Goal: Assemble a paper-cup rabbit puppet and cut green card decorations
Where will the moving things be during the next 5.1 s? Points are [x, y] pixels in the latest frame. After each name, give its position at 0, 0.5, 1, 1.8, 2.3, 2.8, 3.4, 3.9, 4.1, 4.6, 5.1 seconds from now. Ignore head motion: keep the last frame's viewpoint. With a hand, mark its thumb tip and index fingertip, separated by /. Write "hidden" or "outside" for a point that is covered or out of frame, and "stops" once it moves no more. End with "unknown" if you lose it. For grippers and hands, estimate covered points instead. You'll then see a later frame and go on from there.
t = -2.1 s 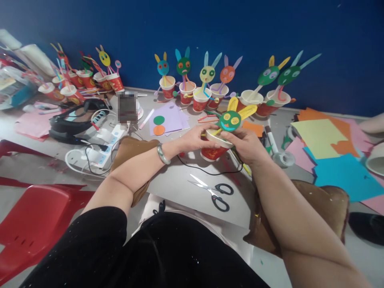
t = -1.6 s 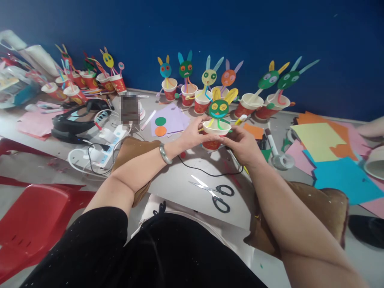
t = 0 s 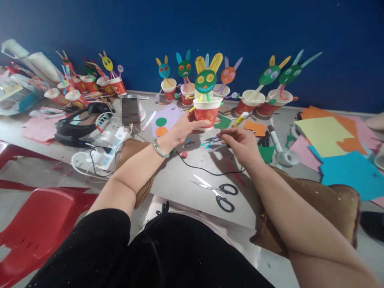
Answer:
red paper-cup rabbit puppet with green face and yellow ears: [206, 110] [204, 106] [203, 104] [199, 101] [213, 113] [221, 115] [210, 116] [206, 117] [206, 106] [204, 107] [199, 101]
small dark thread snips: [213, 140] [213, 140] [214, 139] [219, 133] [254, 125] [245, 115] [230, 118] [221, 117] [221, 123] [179, 154] [188, 153]
left hand: [213, 121]/[209, 114] [212, 117]/[206, 109] [207, 109]/[204, 108] [203, 105]/[202, 104] [212, 126]/[212, 103] [219, 124]/[207, 111] [201, 102]/[194, 115] [198, 101]/[194, 109] [193, 98]/[190, 104] [191, 97]/[189, 102] [186, 94]/[181, 103]
right hand: [217, 135]/[220, 132] [229, 130]/[229, 129] [224, 138]/[221, 138] [229, 136]/[232, 135] [233, 121]/[244, 118] [231, 109]/[241, 115] [221, 111]/[232, 116] [214, 112]/[223, 116] [214, 117]/[222, 121] [211, 136]/[210, 154] [216, 137]/[217, 156]

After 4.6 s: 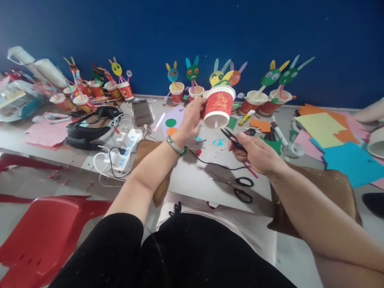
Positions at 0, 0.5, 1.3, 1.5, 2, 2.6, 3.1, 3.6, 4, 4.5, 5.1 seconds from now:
red paper-cup rabbit puppet with green face and yellow ears: [219, 106] [215, 101] [226, 114] [226, 113] [226, 116] [227, 118] [221, 108] [221, 108] [221, 110] [229, 121] [238, 134]
small dark thread snips: [233, 140] [239, 139] [231, 142] [230, 141] [229, 144] [228, 143] [223, 151] [226, 146] [225, 149] stops
left hand: [206, 97]/[206, 102] [201, 95]/[198, 103] [213, 102]/[209, 113] [212, 101]/[208, 112] [214, 104]/[209, 113] [219, 104]/[209, 114] [207, 96]/[205, 109] [209, 97]/[203, 107] [207, 99]/[205, 108] [223, 109]/[208, 115] [224, 136]/[220, 128]
right hand: [237, 129]/[230, 149] [242, 130]/[236, 150] [233, 129]/[229, 151] [233, 130]/[229, 149] [230, 135]/[228, 152] [229, 138]/[229, 152] [220, 152]/[227, 159] [223, 147]/[230, 149] [225, 150]/[229, 151] [232, 139]/[232, 140] [248, 128]/[243, 129]

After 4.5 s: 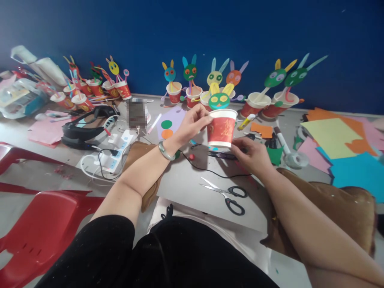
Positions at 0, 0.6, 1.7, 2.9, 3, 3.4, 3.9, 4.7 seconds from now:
red paper-cup rabbit puppet with green face and yellow ears: [221, 127] [232, 140] [212, 127] [208, 129] stops
left hand: [216, 114]/[200, 119] [217, 141]/[213, 133] [196, 129]/[199, 127] [193, 128]/[193, 124] [192, 128]/[192, 124] [191, 113]/[186, 113] [193, 96]/[185, 102] [208, 158]/[215, 152]
right hand: [227, 145]/[227, 145] [241, 135]/[238, 134] [250, 132]/[255, 131] [226, 166]/[221, 167] [227, 179]/[222, 180] [222, 246]/[215, 248] outside [221, 130]/[229, 131]

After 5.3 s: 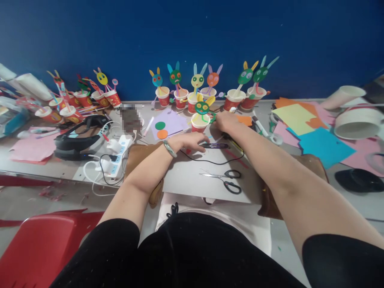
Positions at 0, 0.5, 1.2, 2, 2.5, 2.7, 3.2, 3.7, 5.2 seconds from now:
black-handled scissors: [222, 178] [222, 178] [222, 178] [222, 178] [222, 178] [222, 178] [220, 176] [228, 165] [231, 171]
green card piece with a curved cutout: [214, 118] [218, 122] [226, 128] [205, 158] [215, 155] [213, 154] [213, 157] [206, 155] [206, 155]
left hand: [202, 150]/[209, 144] [202, 150]/[208, 143] [204, 149]/[208, 142] [200, 134]/[210, 138] [208, 165]/[205, 166] [208, 162]/[207, 166] [207, 161]/[207, 161] [207, 162]/[208, 165] [207, 167]/[208, 170]

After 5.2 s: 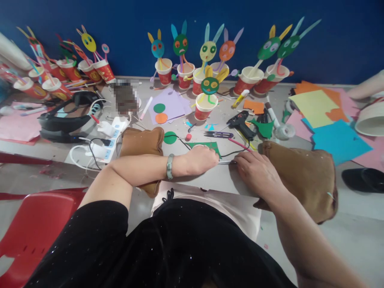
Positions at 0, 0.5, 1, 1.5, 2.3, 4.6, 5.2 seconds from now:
black-handled scissors: [233, 162] [231, 161] [232, 161] [234, 161] [242, 163] [288, 108] [266, 109]
green card piece with a curved cutout: [208, 147] [208, 147] [208, 147] [208, 147] [208, 147] [242, 110] [232, 95]
left hand: [208, 157]/[208, 160] [208, 152]/[209, 156] [207, 154]/[209, 159] [206, 156]/[207, 160] [227, 137]/[224, 139] [246, 118]/[227, 124] [235, 99]/[217, 111]
right hand: [239, 161]/[235, 163] [239, 161]/[233, 160] [240, 161]/[232, 160] [243, 150]/[241, 150] [253, 162]/[248, 159] [255, 112]/[247, 129] [244, 125]/[247, 129]

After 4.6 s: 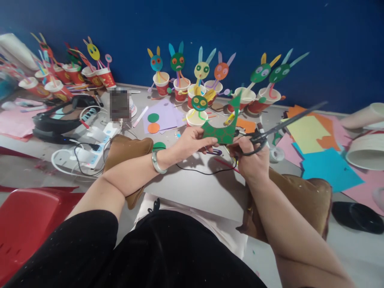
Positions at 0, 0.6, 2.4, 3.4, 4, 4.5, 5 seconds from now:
black-handled scissors: [267, 134] [246, 133] [249, 138] [234, 140] stops
green card piece with a curved cutout: [224, 130] [214, 115] [217, 113] [218, 118] [221, 121] stops
left hand: [227, 139]/[212, 142] [217, 120]/[203, 128] [214, 114]/[198, 126] [218, 120]/[201, 128] [221, 124]/[200, 132] stops
right hand: [238, 134]/[232, 148] [226, 146]/[231, 148] [233, 150]/[232, 150] [227, 155]/[226, 158] [231, 154]/[225, 159] [230, 155]/[228, 160] [230, 157]/[230, 161]

